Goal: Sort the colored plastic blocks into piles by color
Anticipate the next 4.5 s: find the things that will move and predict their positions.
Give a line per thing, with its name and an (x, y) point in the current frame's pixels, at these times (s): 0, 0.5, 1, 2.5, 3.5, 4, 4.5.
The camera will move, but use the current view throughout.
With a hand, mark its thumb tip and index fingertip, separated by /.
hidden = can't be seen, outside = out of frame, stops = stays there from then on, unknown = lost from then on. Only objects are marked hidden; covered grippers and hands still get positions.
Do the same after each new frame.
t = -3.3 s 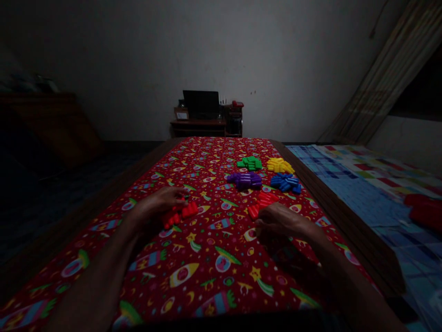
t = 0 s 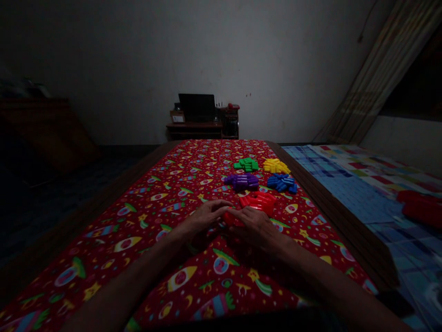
red plastic block: (231, 219) (258, 200) hidden hidden hidden hidden hidden
pile of colored plastic blocks: (261, 184) (261, 184) (261, 184) (261, 184) (261, 184) (255, 178) (247, 173)
left hand: (231, 208)/(233, 207) (217, 200)/(220, 200) (207, 196)/(211, 196) (163, 192)/(168, 191) (162, 192)/(167, 192) (278, 231)/(280, 222) (264, 196)/(264, 189)
right hand: (230, 228)/(226, 213) (259, 198)/(259, 194) (292, 172)/(288, 184) (305, 181)/(302, 194) (302, 173)/(292, 177) (265, 167)/(258, 173) (279, 152)/(272, 158)

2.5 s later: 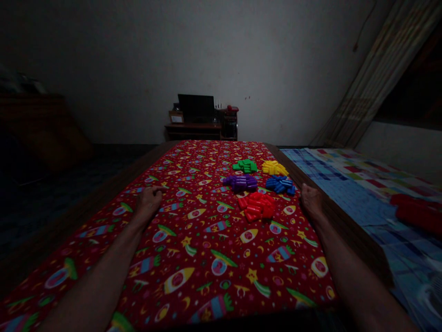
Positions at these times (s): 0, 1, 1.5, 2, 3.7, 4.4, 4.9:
pile of colored plastic blocks: (260, 185) (260, 185) (254, 180) (246, 176) (197, 170) (194, 176) (171, 180)
left hand: (160, 192)/(165, 191) (159, 192)/(164, 192) (276, 232)/(278, 223) (263, 198)/(263, 191) (220, 194)/(225, 178) (224, 193)/(226, 186) (185, 195)/(189, 186)
right hand: (303, 183)/(300, 196) (300, 175)/(290, 179) (263, 169)/(256, 175) (278, 154)/(270, 160) (213, 171)/(209, 172) (216, 150)/(211, 156) (171, 162)/(171, 175)

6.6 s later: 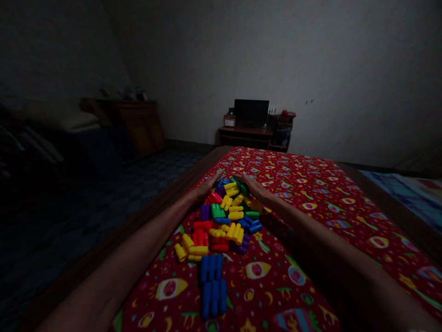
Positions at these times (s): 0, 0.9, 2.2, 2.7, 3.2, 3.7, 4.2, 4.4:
pile of colored plastic blocks: (221, 226) (220, 238) (220, 240) (220, 239) (221, 239) (222, 223) (227, 210) (225, 213)
right hand: (241, 173)/(228, 177) (214, 220)/(209, 206) (237, 170)/(228, 167) (226, 182)/(226, 185) (240, 262)/(222, 236) (234, 237)/(223, 215) (231, 216)/(232, 196) (239, 205)/(241, 191)

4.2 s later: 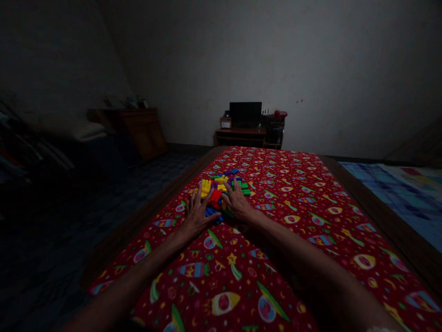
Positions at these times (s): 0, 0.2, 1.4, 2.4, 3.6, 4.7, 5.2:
pile of colored plastic blocks: (220, 194) (218, 196) hidden (258, 213) hidden hidden (277, 211)
left hand: (219, 212)/(212, 190) (205, 204)/(197, 187) unknown
right hand: (222, 197)/(223, 183) (229, 189)/(231, 180) (304, 204)/(301, 196) stops

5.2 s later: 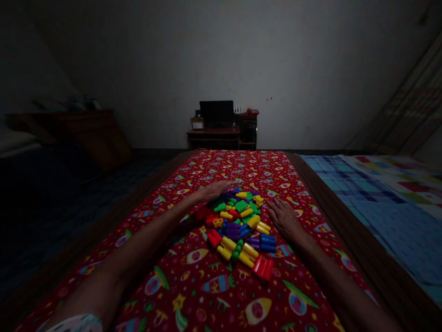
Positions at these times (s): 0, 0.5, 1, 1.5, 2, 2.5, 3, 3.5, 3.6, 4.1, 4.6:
pile of colored plastic blocks: (239, 226) (234, 221) (230, 210) (224, 214) stops
green plastic block: hidden hidden hidden hidden (220, 185) (220, 185) (224, 180) (296, 186) (295, 186) (290, 185) (290, 185)
green plastic block: hidden hidden hidden hidden hidden hidden hidden (239, 191) (239, 191) (239, 190) (258, 185)
left hand: (232, 185)/(238, 185) (231, 280)/(247, 255) (223, 219)/(228, 203) (211, 201)/(215, 191) (204, 200)/(212, 195) (195, 194)/(204, 191) (196, 194)/(205, 194) (197, 195)/(205, 196) stops
right hand: (270, 210)/(267, 203) (261, 267)/(255, 227) (239, 227)/(238, 202) (237, 195)/(235, 189) (246, 186)/(238, 187) (244, 179)/(242, 179) (227, 181)/(226, 180) (300, 186)/(301, 185) (299, 184)/(301, 181) (236, 194)/(233, 188) (256, 185)/(256, 186)

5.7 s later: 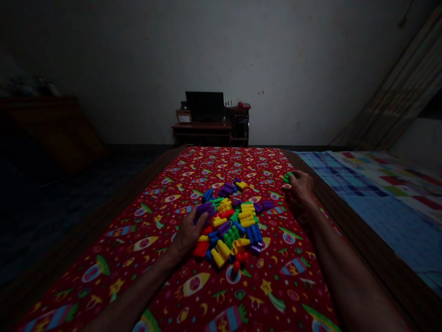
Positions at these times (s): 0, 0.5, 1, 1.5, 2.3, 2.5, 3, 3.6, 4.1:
green plastic block: (288, 178) (297, 184) (297, 184) (297, 184) (297, 184) hidden hidden hidden hidden
green plastic block: (209, 205) (209, 205) (209, 205) (209, 205) (256, 176) (282, 181) hidden hidden hidden
green plastic block: hidden hidden hidden hidden (218, 201) (218, 201) (223, 193) (278, 178) (287, 180)
purple plastic block: (204, 211) (217, 214) (210, 218) (185, 258) (185, 258) (185, 258) (185, 258) hidden hidden
left hand: (208, 213)/(210, 206) (213, 219)/(212, 212) (215, 219)/(214, 217) (203, 207)/(209, 206) (208, 206)/(213, 203) (214, 200)/(218, 196) (222, 196)/(224, 187) (227, 210)/(227, 211) (222, 212)/(226, 202)
right hand: (288, 175)/(286, 174) (252, 180)/(246, 180) (219, 218)/(221, 217) (237, 198)/(236, 199) (255, 179)/(254, 183) (281, 177)/(281, 183) (275, 177)/(271, 178) (280, 175)/(278, 178) (290, 177)/(288, 178)

